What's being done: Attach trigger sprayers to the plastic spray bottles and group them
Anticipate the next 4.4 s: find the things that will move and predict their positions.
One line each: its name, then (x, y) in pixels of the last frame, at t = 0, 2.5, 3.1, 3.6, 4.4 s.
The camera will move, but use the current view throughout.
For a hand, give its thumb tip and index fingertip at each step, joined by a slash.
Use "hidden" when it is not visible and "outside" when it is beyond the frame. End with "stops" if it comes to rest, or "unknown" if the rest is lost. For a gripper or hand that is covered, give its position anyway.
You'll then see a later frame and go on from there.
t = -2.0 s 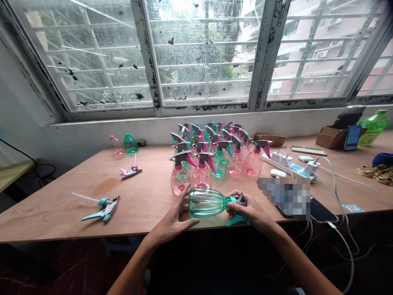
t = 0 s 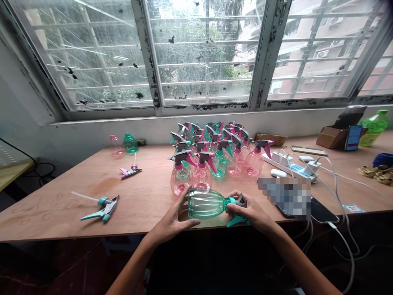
left hand: (199, 222)/(192, 185) (240, 278)/(248, 271) (200, 222)/(188, 192) (198, 225)/(193, 193) (196, 223)/(187, 189)

